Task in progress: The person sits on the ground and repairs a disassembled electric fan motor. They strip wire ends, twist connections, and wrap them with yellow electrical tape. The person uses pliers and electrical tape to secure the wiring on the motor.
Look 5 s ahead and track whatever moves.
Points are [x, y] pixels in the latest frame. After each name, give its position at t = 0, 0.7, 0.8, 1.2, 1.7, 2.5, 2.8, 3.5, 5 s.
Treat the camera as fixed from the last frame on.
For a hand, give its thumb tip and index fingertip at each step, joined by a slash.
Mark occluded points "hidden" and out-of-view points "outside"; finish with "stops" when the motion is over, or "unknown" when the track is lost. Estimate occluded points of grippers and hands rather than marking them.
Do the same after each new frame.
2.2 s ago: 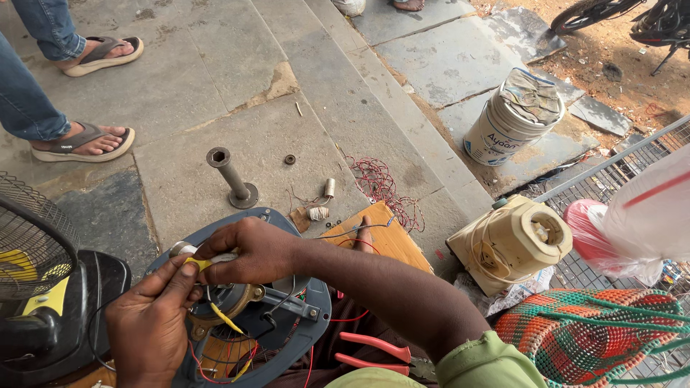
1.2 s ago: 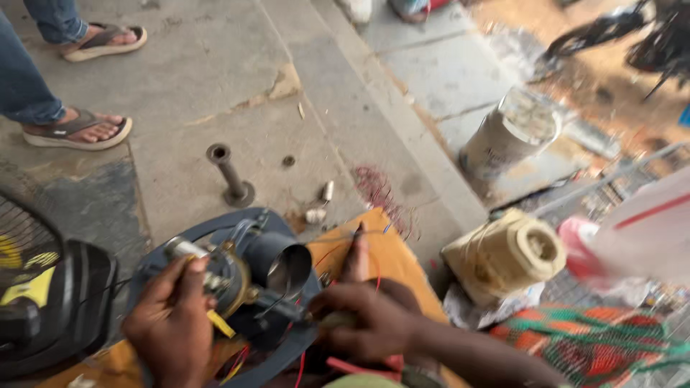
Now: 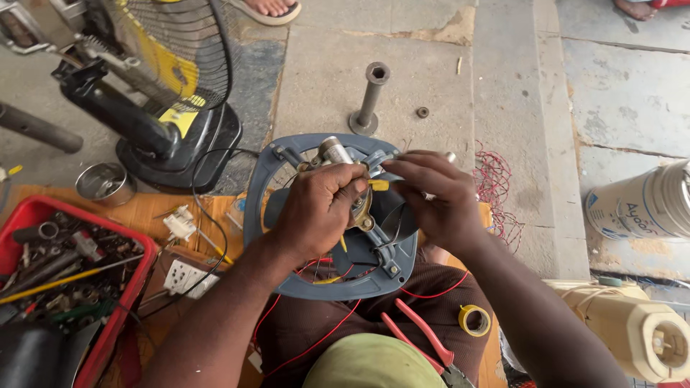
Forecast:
bunch of yellow and red wires: [375, 184] [372, 188] [373, 189] [371, 192] [371, 204] [358, 198] [354, 207] [347, 204] [345, 197]
left hand: [366, 183]/[369, 181] [364, 182]/[366, 184] [365, 184]/[367, 185] [366, 194]/[369, 189] [365, 203]/[366, 200] [348, 202]/[354, 188] [343, 214]/[348, 199] [334, 199]/[329, 183] [338, 196]/[332, 192]
right hand: [398, 187]/[391, 166] [383, 194]/[373, 175] [382, 195]/[375, 178] [376, 201]/[380, 189] [383, 211]/[377, 201] [362, 205]/[359, 202] [366, 217]/[360, 211] [383, 214]/[375, 200] [357, 212]/[346, 200]

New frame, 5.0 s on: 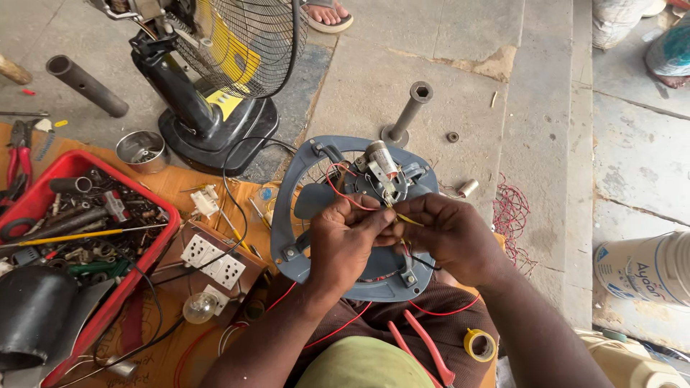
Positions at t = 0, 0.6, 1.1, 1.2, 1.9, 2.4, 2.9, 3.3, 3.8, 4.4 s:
bunch of yellow and red wires: [395, 213] [387, 197] [405, 173] [407, 172] [410, 170] [422, 171] [426, 175] [419, 184] [422, 176] [419, 171]
left hand: [388, 210]/[382, 205] [361, 180]/[358, 166] [397, 185]/[399, 181] [399, 184]/[402, 177] [403, 182]/[404, 166] [399, 180]/[407, 163] [409, 179]/[415, 172] [421, 183]/[421, 177] [411, 173]/[418, 173] [406, 178]/[408, 181]
right hand: [405, 230]/[394, 216] [421, 212]/[413, 201] [417, 183]/[411, 174] [416, 181]/[414, 174] [427, 175]/[420, 163] [481, 169]/[475, 152] [483, 168]/[484, 150] [435, 187]/[431, 180] [410, 223]/[408, 181] [422, 222]/[419, 206]

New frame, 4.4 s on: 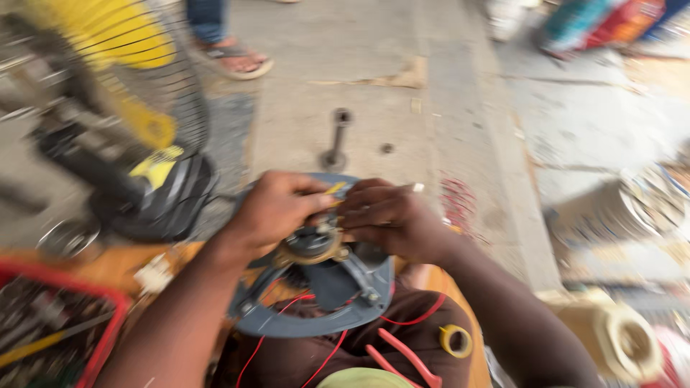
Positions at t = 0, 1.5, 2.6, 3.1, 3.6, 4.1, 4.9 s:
bunch of yellow and red wires: [336, 191] [318, 211] [326, 201] [335, 200] stops
left hand: [328, 200]/[333, 201] [304, 216]/[312, 213] [340, 212]/[333, 183] [331, 204]/[339, 185] [327, 195]/[332, 187] [335, 198]/[334, 187] [327, 205]/[331, 200]
right hand: [349, 238]/[341, 225] [334, 224]/[329, 206] [344, 204]/[340, 196] [345, 201]/[339, 195] [343, 205]/[337, 185] [346, 197]/[343, 191] [369, 221]/[370, 190]

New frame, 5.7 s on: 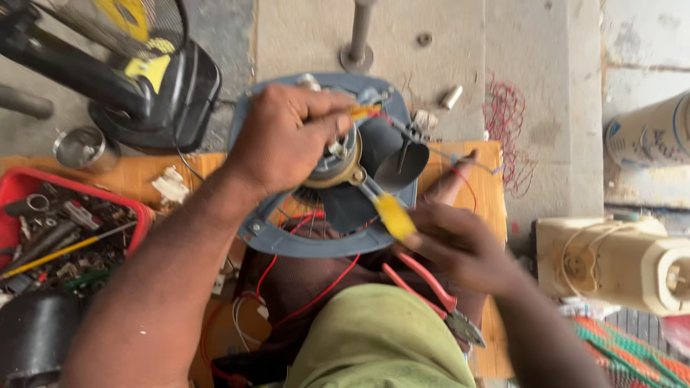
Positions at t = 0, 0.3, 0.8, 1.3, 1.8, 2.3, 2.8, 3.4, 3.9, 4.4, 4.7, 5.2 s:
yellow electrical tape roll: [395, 218] [369, 93] [377, 80] [359, 98] [420, 105] [376, 141] [375, 141] [387, 129] [353, 110] [348, 65] [357, 51] [336, 48]
bunch of yellow and red wires: [365, 111] [366, 102] [375, 100] [312, 80] [312, 87] [306, 103] [286, 110] [333, 106] [371, 86] [366, 88] [363, 89] [358, 90]
left hand: [349, 121]/[351, 100] [351, 114]/[362, 81] [354, 113]/[360, 62] [300, 92]/[299, 86] [294, 97]/[294, 93] [292, 111]/[287, 106] [277, 98]/[270, 98] [307, 99]/[306, 96] [348, 83]/[351, 81] [347, 91]/[347, 101] [343, 96]/[350, 103] [337, 80]/[347, 97]
right hand: [416, 244]/[408, 224] [372, 126]/[368, 113] [376, 124]/[364, 112] [361, 133]/[358, 109] [372, 132]/[375, 90] [345, 111]/[328, 104] [347, 121]/[331, 121] [357, 135]/[360, 113] [369, 144]/[386, 103] [398, 60]/[389, 14] [393, 49]/[388, 10] [372, 132]/[371, 102]

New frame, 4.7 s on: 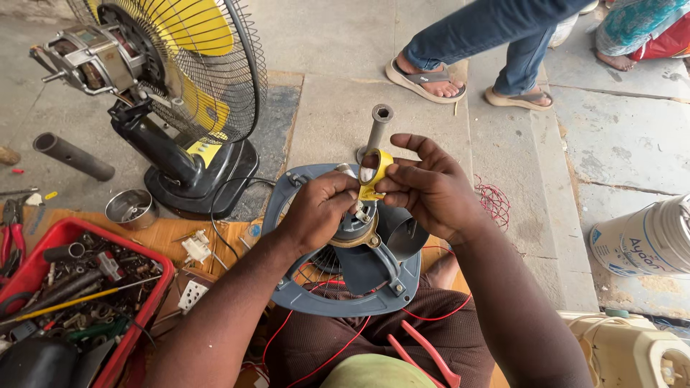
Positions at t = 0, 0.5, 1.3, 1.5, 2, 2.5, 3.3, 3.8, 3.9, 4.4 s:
yellow electrical tape roll: [375, 172] [361, 167] [370, 209] [366, 212] [365, 223] [354, 199] [358, 186] [376, 203] [372, 209] [362, 202]
bunch of yellow and red wires: [372, 190] [368, 191] [368, 191] [371, 191] [364, 195] hidden hidden [370, 190] [370, 188] [354, 176]
left hand: [357, 194]/[362, 199] [354, 183]/[360, 195] [363, 201]/[350, 176] [358, 198]/[357, 191] [357, 201]/[360, 196] [348, 191]/[357, 182] [359, 178]/[347, 172] [372, 200]/[374, 188] [373, 197]/[373, 187] [346, 184]/[349, 182]
right hand: [396, 166]/[392, 141] [378, 222]/[377, 199] [371, 209]/[370, 205] [368, 213]/[373, 217] [374, 203]/[365, 192] [377, 201]/[367, 194] [375, 204]/[374, 201] [382, 192]/[381, 185] [381, 187]/[378, 181] [372, 197]/[369, 183]

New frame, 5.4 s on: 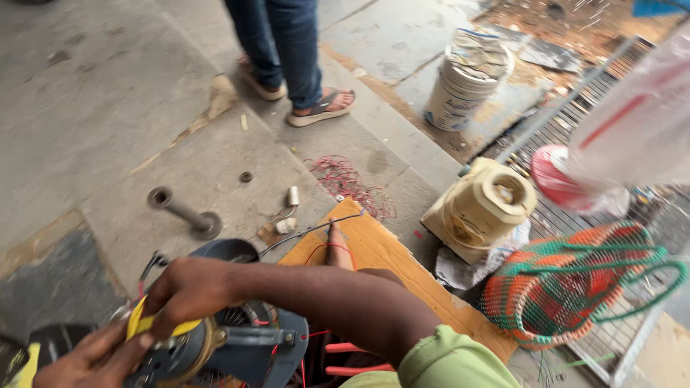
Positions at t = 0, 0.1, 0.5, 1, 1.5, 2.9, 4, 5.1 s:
yellow electrical tape roll: [162, 319] [154, 332] [170, 328] [191, 324] [213, 319] [177, 261] [204, 295] [172, 316]
bunch of yellow and red wires: [138, 302] [134, 304] [118, 312] [99, 321] [121, 333] [157, 342] [139, 315] [139, 316]
left hand: [141, 319]/[135, 308] [150, 301]/[144, 295] unknown
right hand: [156, 341]/[151, 321] [132, 347]/[140, 333] [156, 330]/[155, 323] [198, 387]/[187, 387] [213, 295]/[199, 319] [161, 319]/[171, 301] [219, 314]/[198, 310] [186, 322]/[178, 325]

